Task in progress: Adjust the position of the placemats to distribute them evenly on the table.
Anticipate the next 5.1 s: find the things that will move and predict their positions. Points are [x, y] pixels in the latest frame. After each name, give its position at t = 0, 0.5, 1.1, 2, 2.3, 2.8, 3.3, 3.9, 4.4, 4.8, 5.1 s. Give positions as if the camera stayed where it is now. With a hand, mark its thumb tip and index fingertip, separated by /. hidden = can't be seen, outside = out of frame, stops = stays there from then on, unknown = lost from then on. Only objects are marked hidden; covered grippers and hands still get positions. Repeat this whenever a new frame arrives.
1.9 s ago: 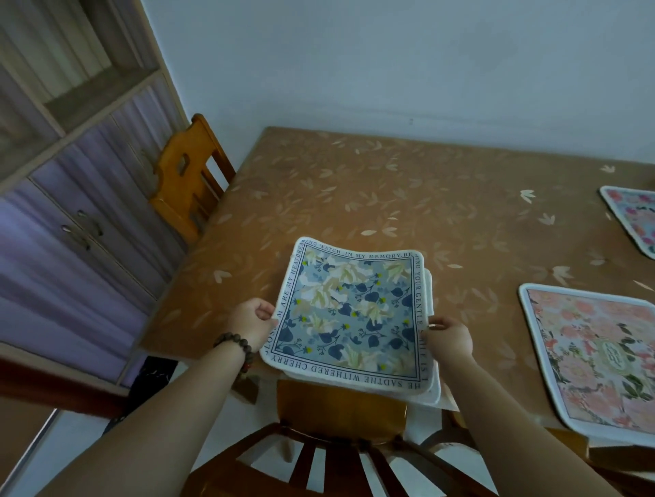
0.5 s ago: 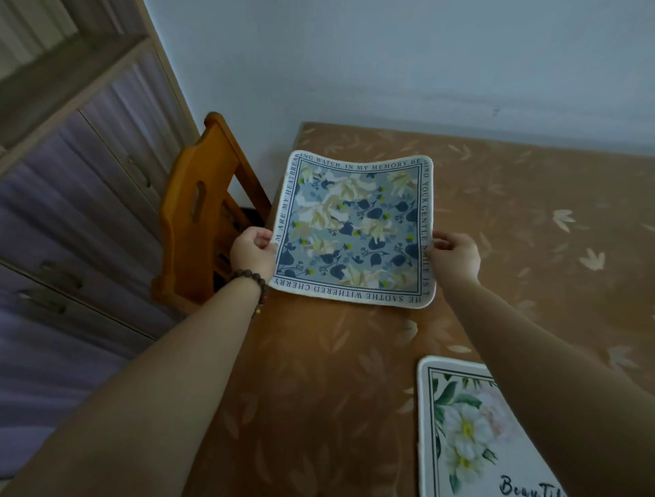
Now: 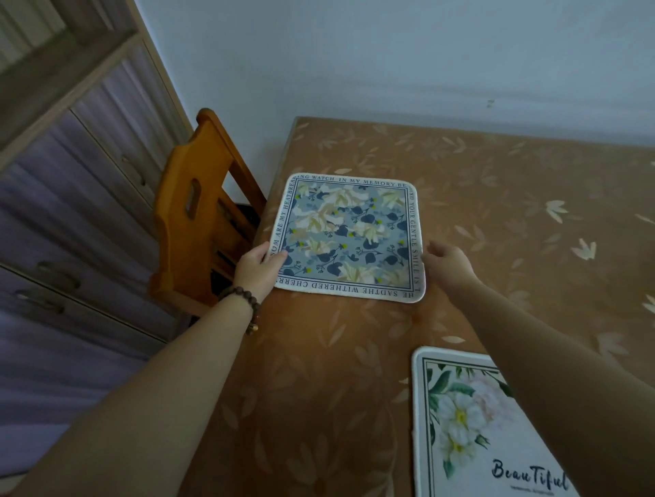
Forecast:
white floral 'Beautiful' placemat: [507, 451] [507, 451] [484, 429] [472, 420] [477, 433] [487, 441] [494, 457] [511, 480] stops
left hand: [284, 249]/[288, 245] [347, 365]/[325, 324] outside/[445, 472] outside/[448, 494] outside outside outside outside outside [49, 484]/[56, 396] [148, 357]/[159, 292]
right hand: [422, 253]/[417, 245] [493, 371]/[504, 340] outside outside outside outside outside outside outside/[312, 487] [171, 479]/[214, 423] [210, 377]/[247, 349]

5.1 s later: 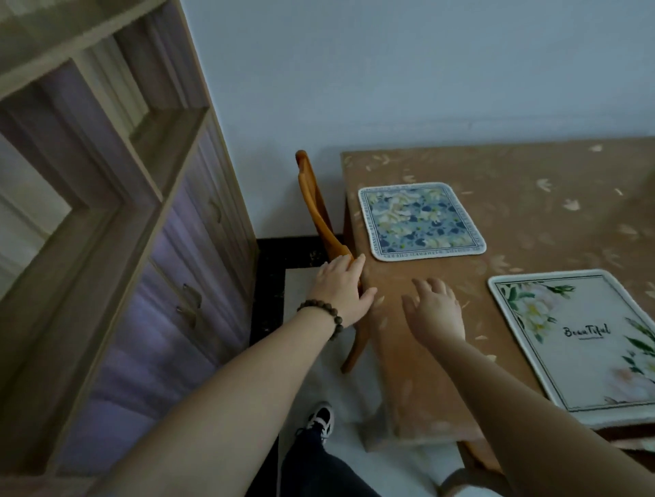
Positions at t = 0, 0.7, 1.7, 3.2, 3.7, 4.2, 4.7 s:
left hand: [375, 284]/[360, 250] [374, 207]/[381, 184] [370, 205]/[392, 196] [419, 192]/[440, 179] [405, 194]/[424, 186] [383, 199]/[401, 187] [372, 203]/[392, 192]
right hand: [406, 296]/[415, 281] [410, 231]/[427, 230] [370, 237]/[417, 245] [391, 220]/[420, 246] [408, 231]/[440, 259] [403, 233]/[444, 258] [387, 231]/[427, 249]

